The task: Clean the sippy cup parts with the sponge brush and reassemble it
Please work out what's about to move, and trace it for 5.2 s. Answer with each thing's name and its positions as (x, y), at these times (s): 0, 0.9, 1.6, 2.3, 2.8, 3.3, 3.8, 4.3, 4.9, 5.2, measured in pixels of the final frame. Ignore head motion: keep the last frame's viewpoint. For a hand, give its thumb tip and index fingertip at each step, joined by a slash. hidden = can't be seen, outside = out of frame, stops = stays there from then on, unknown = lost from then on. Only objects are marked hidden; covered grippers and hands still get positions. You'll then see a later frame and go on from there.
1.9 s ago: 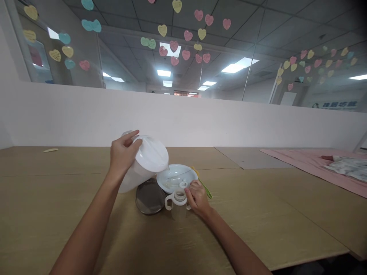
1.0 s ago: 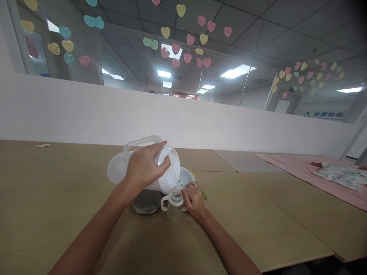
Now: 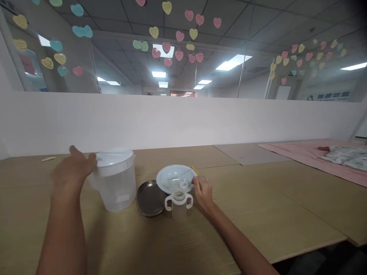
yellow sponge brush with green handle: (196, 173) (197, 173) (200, 175) (187, 168) (186, 168) (181, 174) (183, 177) (192, 166) stops
weighted straw with round top disc: hidden hidden (174, 173) (175, 165) (169, 161) (166, 158) (165, 158) (172, 164) stops
left hand: (96, 152)/(71, 148) (171, 186)/(172, 187) (175, 174)/(178, 167) (174, 159)/(168, 152) (169, 154)/(165, 150) (165, 150)/(165, 150) (162, 148)/(162, 145) (176, 160)/(170, 149) (179, 162)/(173, 151) (175, 160)/(170, 150)
right hand: (196, 179)/(192, 186) (201, 189)/(198, 181) (203, 186)/(201, 176) (197, 181)/(191, 173) (196, 182)/(189, 174) (192, 185)/(185, 177) (195, 184)/(189, 179) (202, 179)/(196, 170) stops

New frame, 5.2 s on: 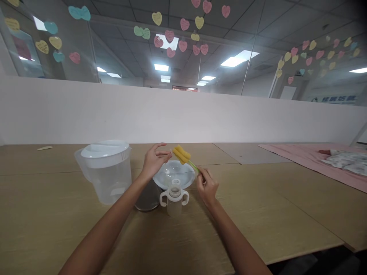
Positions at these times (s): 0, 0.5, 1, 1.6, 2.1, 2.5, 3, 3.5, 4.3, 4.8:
yellow sponge brush with green handle: (190, 162) (193, 159) (189, 162) (188, 163) (188, 163) (187, 164) (184, 168) (181, 170) (185, 166) (186, 165)
weighted straw with round top disc: (169, 161) (163, 159) (160, 159) (137, 193) (136, 193) (135, 193) stops
clear dome cap: hidden hidden hidden hidden (174, 169) (172, 169) (166, 161) (168, 162) (147, 181) (146, 182)
left hand: (172, 155)/(167, 146) (169, 156)/(168, 145) (167, 158)/(171, 146) (144, 186)/(148, 181) (171, 178)/(174, 175) (170, 177)/(170, 170) (171, 167)/(171, 155) (170, 160)/(168, 156) (150, 182)/(154, 171) (167, 179)/(167, 180)
right hand: (202, 175)/(196, 168) (203, 174)/(198, 168) (200, 174)/(196, 167) (199, 174)/(195, 168) (199, 175)/(194, 168) (199, 176)/(194, 169) (194, 176)/(191, 173) (190, 177)/(188, 174) (193, 175)/(192, 173) (194, 175)/(193, 173)

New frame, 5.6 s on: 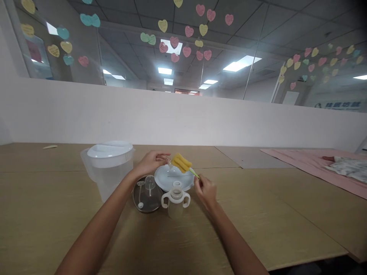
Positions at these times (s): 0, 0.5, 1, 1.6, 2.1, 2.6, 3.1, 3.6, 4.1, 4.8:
yellow sponge brush with green handle: (191, 169) (191, 167) (193, 167) (191, 166) (192, 163) (192, 163) (190, 165) (186, 167) (184, 171) (183, 173)
clear silicone nipple: (170, 161) (168, 156) (171, 156) (167, 160) (151, 194) (151, 195) (151, 195) (151, 195) (151, 195) hidden
white screw collar ring: (177, 184) (177, 184) (177, 184) (177, 184) (177, 184) (175, 173) (173, 160) (173, 155) (152, 175) (152, 186)
left hand: (170, 162)/(171, 155) (167, 156)/(168, 153) (169, 154)/(170, 154) (165, 158)/(164, 164) (150, 195)/(151, 191) unknown
right hand: (197, 178)/(197, 184) (196, 177)/(196, 183) (198, 176)/(198, 181) (198, 175)/(198, 177) (200, 175)/(199, 175) (202, 176)/(199, 170) (200, 179)/(193, 171) (198, 181)/(192, 174) (196, 182)/(191, 177) (196, 183)/(191, 179)

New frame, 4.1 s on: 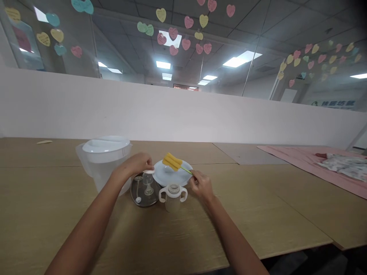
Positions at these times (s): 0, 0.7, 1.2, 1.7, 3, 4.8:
sippy cup body with white handles: (173, 197) (173, 197) (174, 197) (177, 169) (156, 153) (180, 200)
yellow sponge brush with green handle: (182, 167) (180, 169) (189, 162) (195, 153) (183, 169) hidden
white screw collar ring: (149, 171) (149, 182) (148, 191) stops
thin wire straw brush: (177, 172) (177, 172) (177, 172) hidden hidden (171, 166)
right hand: (193, 178)/(188, 173) (193, 178)/(188, 175) (199, 174)/(198, 170) (201, 171)/(200, 167) (201, 169)/(200, 177) (179, 158)/(178, 160)

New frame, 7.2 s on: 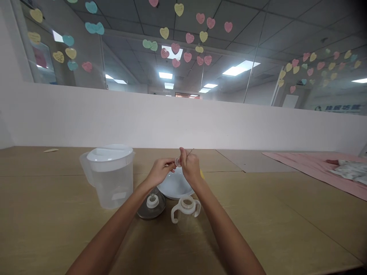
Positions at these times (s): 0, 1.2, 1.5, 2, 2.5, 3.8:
weighted straw with round top disc: (175, 164) (182, 160) (184, 161) (175, 163) (171, 166) (177, 178)
thin wire straw brush: (185, 155) (194, 150) (200, 150) (222, 149) (181, 174) (181, 174)
left hand: (176, 164)/(179, 167) (184, 161)/(187, 164) (184, 162)/(188, 167) (177, 163)/(179, 167) (175, 165)/(176, 168) (179, 177)/(167, 184)
right hand: (180, 149)/(177, 162) (202, 140)/(190, 144) (217, 135)/(203, 141) (248, 134)/(230, 138) (195, 160)/(194, 162) (178, 180)/(173, 174)

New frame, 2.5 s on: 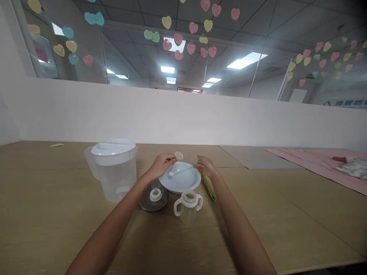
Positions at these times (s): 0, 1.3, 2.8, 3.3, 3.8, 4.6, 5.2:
weighted straw with round top disc: (174, 161) (180, 173) (191, 182) (187, 205) (187, 205) (187, 205) hidden
clear silicone nipple: hidden hidden (156, 192) (168, 164) (170, 156) (191, 149) (206, 149)
white screw collar ring: (155, 194) (155, 194) (160, 177) (180, 164) (173, 160) (192, 154) (206, 161)
left hand: (178, 160)/(179, 164) (181, 172)/(170, 179) (159, 173)/(156, 175) (172, 165)/(174, 163) (166, 155)/(164, 157) (183, 166)/(185, 157) (192, 195)/(193, 198)
right hand: (198, 156)/(197, 157) (181, 175)/(176, 170) (190, 185)/(177, 173) (175, 175)/(171, 158) (165, 166)/(164, 142) (185, 151)/(187, 155) (197, 153)/(199, 160)

